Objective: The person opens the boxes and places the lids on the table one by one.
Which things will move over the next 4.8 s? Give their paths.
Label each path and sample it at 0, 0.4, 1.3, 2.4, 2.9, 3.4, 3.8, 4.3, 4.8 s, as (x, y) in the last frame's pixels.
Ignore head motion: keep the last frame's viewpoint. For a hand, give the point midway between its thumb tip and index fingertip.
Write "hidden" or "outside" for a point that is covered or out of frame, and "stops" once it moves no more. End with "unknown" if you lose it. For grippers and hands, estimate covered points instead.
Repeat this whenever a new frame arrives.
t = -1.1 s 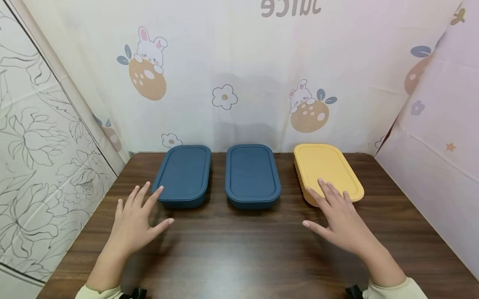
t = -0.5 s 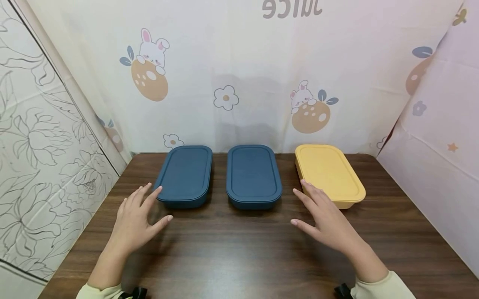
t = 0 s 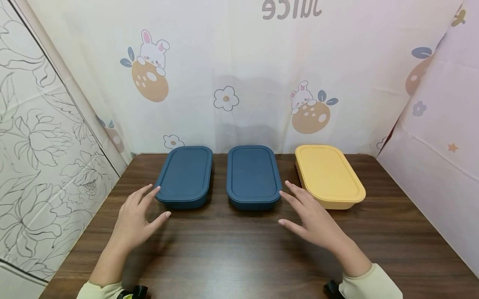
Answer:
left hand: (170, 202) (168, 202) (163, 201) (159, 194) (157, 190) (156, 185) (158, 178) (164, 178) (166, 181)
right hand: (288, 208) (278, 210) (263, 211) (231, 206) (219, 198) (214, 186) (211, 182) (209, 179) (208, 179)

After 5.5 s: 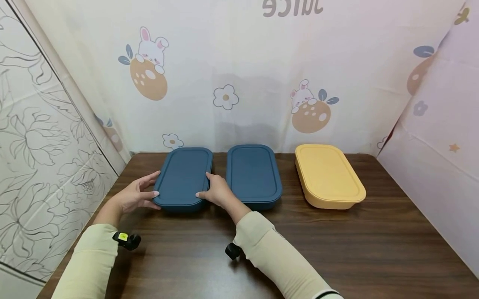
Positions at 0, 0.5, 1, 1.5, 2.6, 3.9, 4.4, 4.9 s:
dark blue box lid: (183, 176) (182, 179) (182, 182) (183, 184) (185, 189) (188, 195) (189, 198) (190, 201)
dark blue rectangular box: (184, 187) (183, 190) (183, 192) (184, 195) (186, 200) (189, 205) (190, 208) (191, 211)
left hand: (165, 183) (165, 187) (165, 189) (165, 191) (166, 196) (169, 203) (170, 206) (171, 209)
right hand: (208, 183) (207, 186) (208, 189) (209, 191) (211, 197) (215, 204) (217, 207) (219, 210)

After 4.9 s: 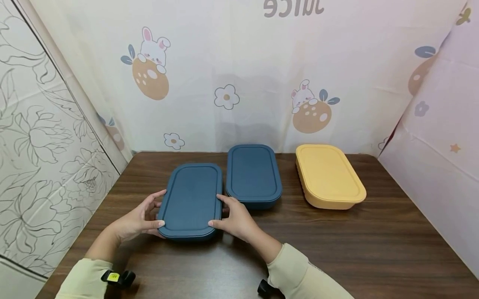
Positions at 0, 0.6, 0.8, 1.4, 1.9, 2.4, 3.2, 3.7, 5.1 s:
dark blue box lid: (191, 199) (193, 202) (193, 203) (192, 202) (192, 203) (193, 203) (194, 207) (195, 210) (197, 213)
dark blue rectangular box: (192, 209) (194, 211) (194, 212) (192, 211) (193, 212) (193, 213) (195, 216) (196, 219) (198, 222)
left hand: (171, 208) (173, 211) (172, 211) (170, 194) (176, 190) (176, 192) (176, 197) (177, 199) (176, 205)
right hand: (219, 209) (222, 213) (221, 213) (224, 209) (224, 210) (225, 211) (227, 214) (229, 216) (231, 217)

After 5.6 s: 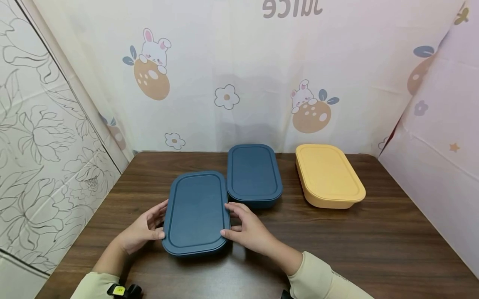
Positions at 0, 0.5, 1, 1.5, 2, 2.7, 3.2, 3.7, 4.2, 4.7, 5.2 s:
left hand: (175, 216) (175, 216) (170, 209) (173, 209) (184, 213) (193, 242) (192, 251) (198, 248) stops
right hand: (229, 218) (232, 219) (233, 231) (230, 229) (229, 226) (230, 225) (230, 225) stops

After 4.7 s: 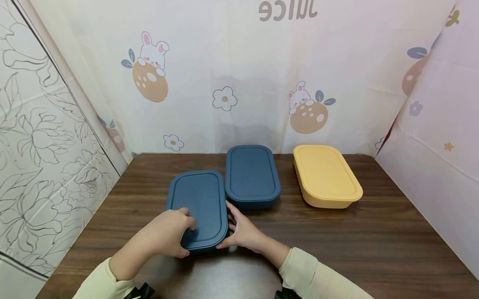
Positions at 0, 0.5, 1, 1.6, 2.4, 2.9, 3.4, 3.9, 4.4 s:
dark blue box lid: (196, 209) (196, 209) (196, 208) (194, 206) (192, 203) (191, 202) (189, 201) stops
left hand: (197, 245) (196, 247) (195, 245) (193, 242) (187, 239) (186, 238) (183, 238) (181, 238) (179, 237)

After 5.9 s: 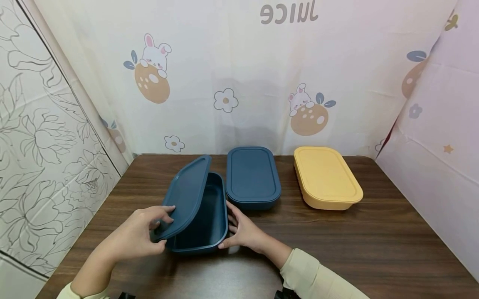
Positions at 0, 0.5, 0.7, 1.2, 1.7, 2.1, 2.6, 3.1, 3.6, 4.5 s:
dark blue box lid: (183, 197) (181, 196) (180, 196) (179, 194) (177, 194) (175, 193) (173, 190) (169, 188) (166, 187) (159, 187)
left hand: (173, 235) (171, 234) (171, 234) (167, 233) (166, 233) (169, 223) (165, 221) (161, 219) (157, 218) (151, 217)

